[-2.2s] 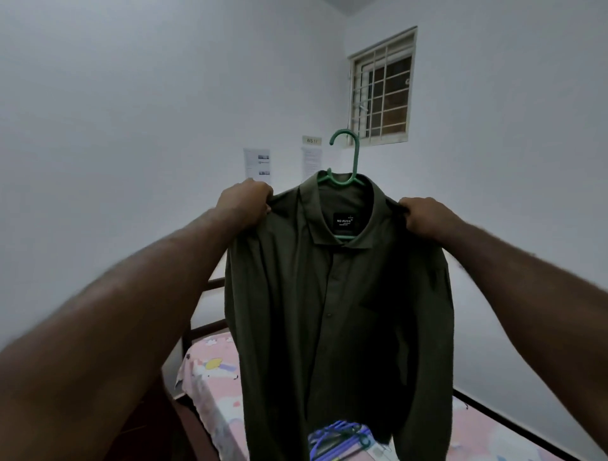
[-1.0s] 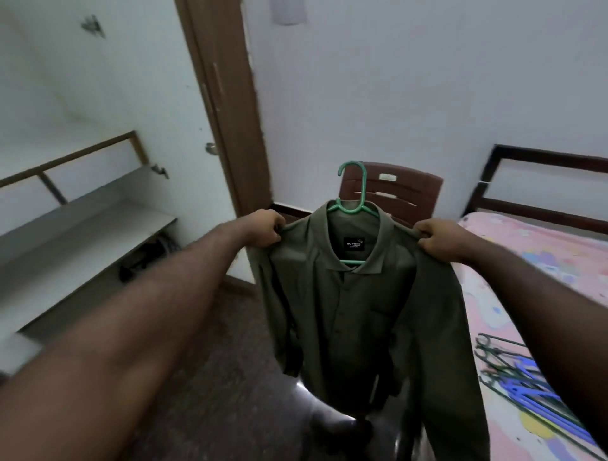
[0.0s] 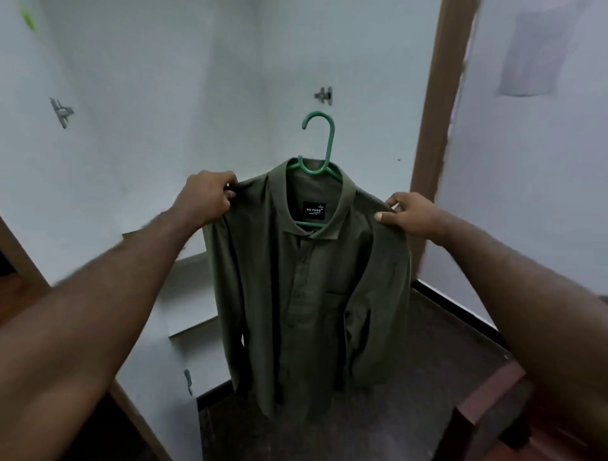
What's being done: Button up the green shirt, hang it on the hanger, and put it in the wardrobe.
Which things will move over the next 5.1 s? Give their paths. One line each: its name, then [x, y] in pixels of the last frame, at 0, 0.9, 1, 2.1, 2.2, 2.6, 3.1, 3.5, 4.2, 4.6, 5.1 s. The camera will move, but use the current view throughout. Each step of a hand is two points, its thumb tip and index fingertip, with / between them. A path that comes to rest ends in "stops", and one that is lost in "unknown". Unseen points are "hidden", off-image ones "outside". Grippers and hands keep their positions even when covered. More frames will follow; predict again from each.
olive green button-up shirt: [302, 290] [243, 178] [234, 172] [164, 102] [164, 99] [163, 95] [154, 97] [140, 96] [147, 74] [140, 60] [115, 55]
green plastic hanger: [314, 170] [217, 62] [208, 56] [141, 28] [138, 24] [134, 14] outside outside outside outside outside
left hand: [227, 191]/[232, 187] [156, 83]/[156, 80] [146, 74]/[146, 72] [120, 23]/[115, 28] [122, 14]/[119, 22] [123, 11]/[118, 10] outside [143, 48]/[134, 53] outside outside outside
right hand: [376, 216]/[384, 215] [274, 92]/[273, 95] [264, 90]/[262, 93] [146, 5]/[147, 10] [142, 0]/[144, 5] outside [150, 22]/[148, 28] [148, 7]/[147, 13] outside/[155, 5] [158, 6]/[154, 4] [133, 0]/outside

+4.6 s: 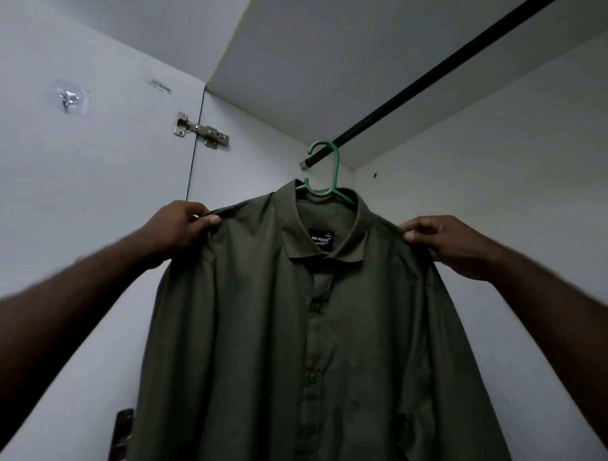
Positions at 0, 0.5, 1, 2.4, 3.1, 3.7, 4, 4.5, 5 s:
olive green button-up shirt: [313, 342] [322, 326] [326, 291] [302, 275] [297, 293] [291, 310] [285, 312] [290, 324] [326, 338]
green plastic hanger: [322, 192] [319, 200] [336, 198] [317, 180] stops
left hand: [221, 217]/[212, 233] [226, 230]/[225, 239] [257, 205]/[258, 204] [246, 180]/[241, 179] [263, 223]/[242, 225] [224, 228]/[205, 239] [147, 224]/[126, 219] [265, 336]/[270, 314] [263, 312]/[244, 303]
right hand: [405, 239]/[397, 238] [393, 241]/[389, 241] [395, 236]/[391, 236] [342, 218]/[350, 216] [275, 242]/[278, 223] [245, 283]/[247, 256] [237, 291]/[234, 257] [242, 222]/[246, 237] [327, 234]/[324, 242]

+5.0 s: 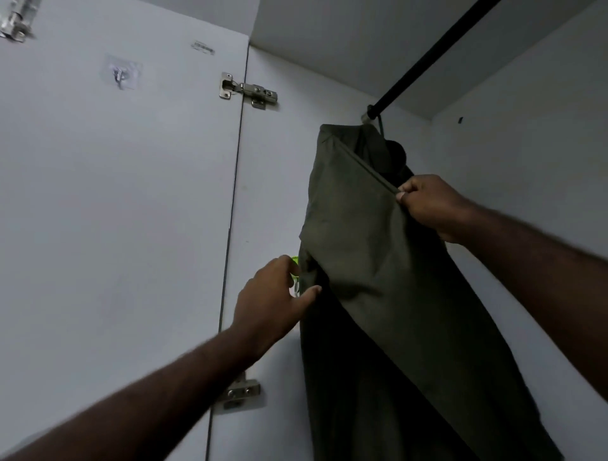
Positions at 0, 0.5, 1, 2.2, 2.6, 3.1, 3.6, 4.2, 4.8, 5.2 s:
olive green button-up shirt: [399, 318] [392, 299] [361, 292] [351, 268] [352, 302] [351, 303] [358, 269] [366, 258] [376, 261] [378, 268]
left hand: [319, 284]/[298, 275] [297, 260]/[300, 267] [249, 251]/[259, 255] [332, 242]/[338, 203] [327, 248]/[335, 208] [329, 244]/[327, 209] [386, 226]/[389, 200] [428, 245]/[439, 225] [421, 268]/[412, 254] [472, 186]/[466, 205]
right hand: [396, 191]/[392, 201] [401, 172]/[406, 186] [368, 247]/[380, 259] [331, 303]/[353, 277] [343, 358]/[363, 331] [366, 392]/[374, 374] [445, 220]/[455, 226] [441, 233]/[461, 246] [513, 204]/[520, 213] [462, 219]/[455, 216]

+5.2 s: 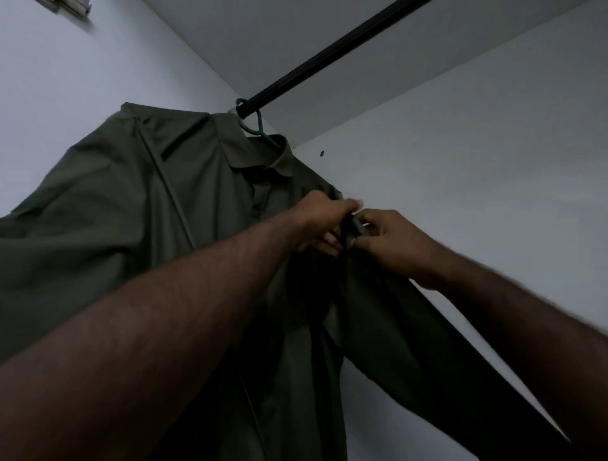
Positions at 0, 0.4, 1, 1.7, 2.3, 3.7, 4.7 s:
olive green button-up shirt: [242, 309] [210, 365] outside [258, 428] [254, 378] [224, 367] [219, 368]
left hand: [357, 206]/[348, 227] [380, 268]/[371, 267] [377, 440]/[362, 431] outside outside outside outside
right hand: [351, 241]/[343, 238] [413, 365]/[388, 399] outside outside outside outside [368, 417]/[370, 398]

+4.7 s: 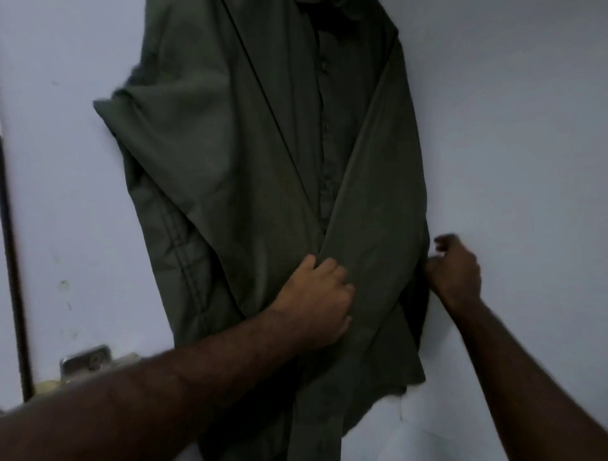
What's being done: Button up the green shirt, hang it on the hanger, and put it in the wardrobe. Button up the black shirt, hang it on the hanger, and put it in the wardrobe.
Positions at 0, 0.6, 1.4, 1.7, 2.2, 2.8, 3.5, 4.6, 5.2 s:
olive green button-up shirt: [299, 209] [273, 145] [275, 175] [249, 201] [192, 209] [192, 209] hidden hidden hidden
left hand: [349, 318]/[342, 290] [305, 157]/[307, 104] [309, 173]/[299, 126] [317, 187]/[309, 130] outside unknown
right hand: [433, 260]/[437, 247] outside [267, 53]/[308, 5] [306, 125]/[328, 72] unknown

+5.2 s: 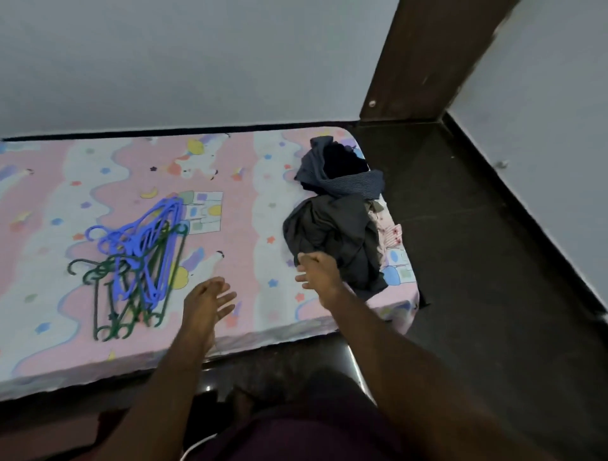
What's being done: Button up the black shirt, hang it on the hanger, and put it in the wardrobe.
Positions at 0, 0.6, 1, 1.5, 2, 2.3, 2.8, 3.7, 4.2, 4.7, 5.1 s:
black button-up shirt: [337, 238] [337, 238] [331, 237] [329, 233] [330, 239] [318, 219] [282, 217] [161, 271] [183, 256] [197, 200] [130, 164]
left hand: [220, 283]/[225, 282] [242, 219]/[244, 222] [277, 194]/[279, 198] [288, 199]/[288, 207] [299, 199]/[298, 207] [289, 180]/[297, 193] [258, 167]/[269, 162] [79, 238]/[85, 227] [106, 192]/[123, 190] [74, 145]/[69, 150] outside
right hand: [301, 257]/[299, 264] [324, 222]/[322, 223] [332, 221]/[332, 219] [336, 202]/[328, 199] [335, 208]/[336, 207] [296, 195]/[294, 195] [301, 167]/[309, 163] [103, 299]/[92, 273] [158, 182]/[159, 184] [132, 60]/[110, 46] outside

